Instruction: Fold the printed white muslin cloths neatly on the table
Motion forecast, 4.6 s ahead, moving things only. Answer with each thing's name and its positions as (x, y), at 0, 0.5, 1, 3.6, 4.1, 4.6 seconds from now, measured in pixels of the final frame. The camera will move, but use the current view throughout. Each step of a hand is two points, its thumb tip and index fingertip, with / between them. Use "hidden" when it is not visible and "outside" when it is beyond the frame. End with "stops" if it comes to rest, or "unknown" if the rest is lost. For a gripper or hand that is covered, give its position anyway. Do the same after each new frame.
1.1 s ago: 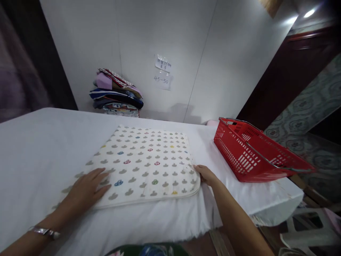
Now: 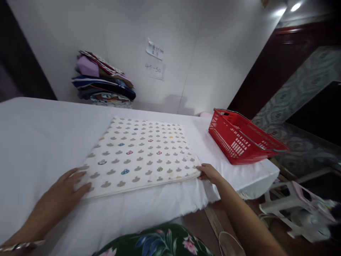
white mushroom-print muslin cloth: (143, 149) (143, 150) (144, 152) (148, 120) (154, 92) (152, 131)
right hand: (195, 167)/(198, 169) (192, 171)/(196, 174) (192, 171)/(195, 173) (254, 101)/(252, 95) (221, 64)/(227, 61) (191, 147)/(194, 147)

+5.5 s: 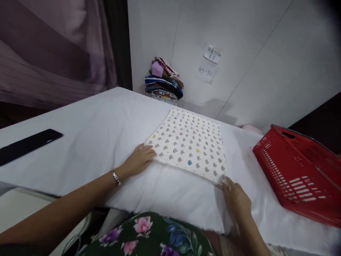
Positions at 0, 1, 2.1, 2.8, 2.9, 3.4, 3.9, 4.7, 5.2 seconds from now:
left hand: (152, 160)/(157, 156) (167, 161)/(167, 164) (164, 160)/(168, 162) (169, 160)/(170, 162) (169, 160)/(170, 162) (167, 161)/(170, 162) (165, 162)/(169, 165) (166, 164)/(170, 164) (168, 162)/(169, 163)
right hand: (222, 183)/(222, 178) (190, 169)/(186, 165) (193, 168)/(189, 168) stops

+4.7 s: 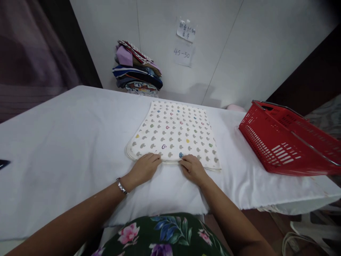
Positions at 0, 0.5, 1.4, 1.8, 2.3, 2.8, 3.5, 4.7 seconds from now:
left hand: (156, 164)/(161, 163) (158, 161)/(159, 162) (161, 162)/(163, 160) (162, 161)/(165, 161) (164, 160)/(168, 159) (164, 160)/(167, 161) (165, 158)/(167, 159) (162, 157)/(167, 154)

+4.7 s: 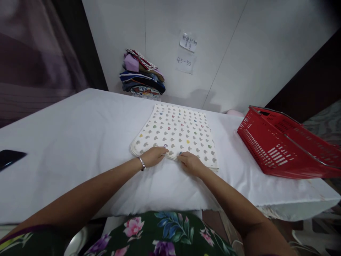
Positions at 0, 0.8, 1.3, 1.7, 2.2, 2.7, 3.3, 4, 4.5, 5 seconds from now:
left hand: (163, 155)/(168, 153) (170, 157)/(172, 159) (168, 157)/(170, 159) (169, 158)/(172, 159) (168, 158)/(172, 158) (169, 158)/(172, 158) (179, 167)/(179, 168) (218, 166)/(216, 167) (220, 167)/(219, 165) (222, 165)/(220, 167)
right hand: (183, 162)/(178, 162) (182, 160)/(178, 158) (225, 168)/(221, 159) (216, 162)/(219, 167) (215, 165)/(220, 170) (216, 162)/(220, 164) (220, 161)/(226, 165) (224, 159)/(227, 165) stops

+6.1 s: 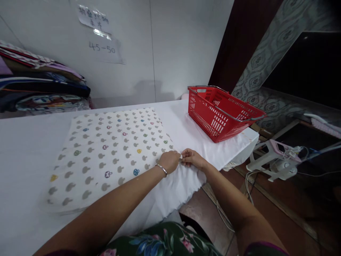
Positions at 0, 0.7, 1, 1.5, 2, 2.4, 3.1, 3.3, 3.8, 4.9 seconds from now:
left hand: (179, 160)/(179, 160) (180, 158)/(180, 161) (180, 159)/(179, 161) (177, 159)/(179, 159) (172, 149)/(177, 149) (173, 150)/(178, 150) (173, 152)/(178, 153) (173, 153)/(179, 152) (174, 157)/(179, 155) (170, 165)/(176, 162)
right hand: (182, 161)/(182, 155) (182, 159)/(183, 155) (182, 160)/(183, 155) (181, 160)/(183, 156) (176, 159)/(174, 160) (174, 158)/(171, 159) (182, 153)/(180, 154) (180, 158)/(184, 162) (180, 156)/(183, 156) (181, 157)/(182, 154)

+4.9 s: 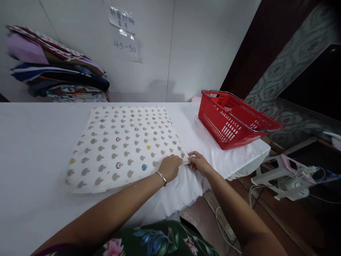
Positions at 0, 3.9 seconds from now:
white mushroom-print muslin cloth: (126, 140) (133, 146)
left hand: (177, 165)/(182, 163) (75, 146)/(80, 149)
right hand: (189, 159)/(189, 156) (93, 153)/(93, 154)

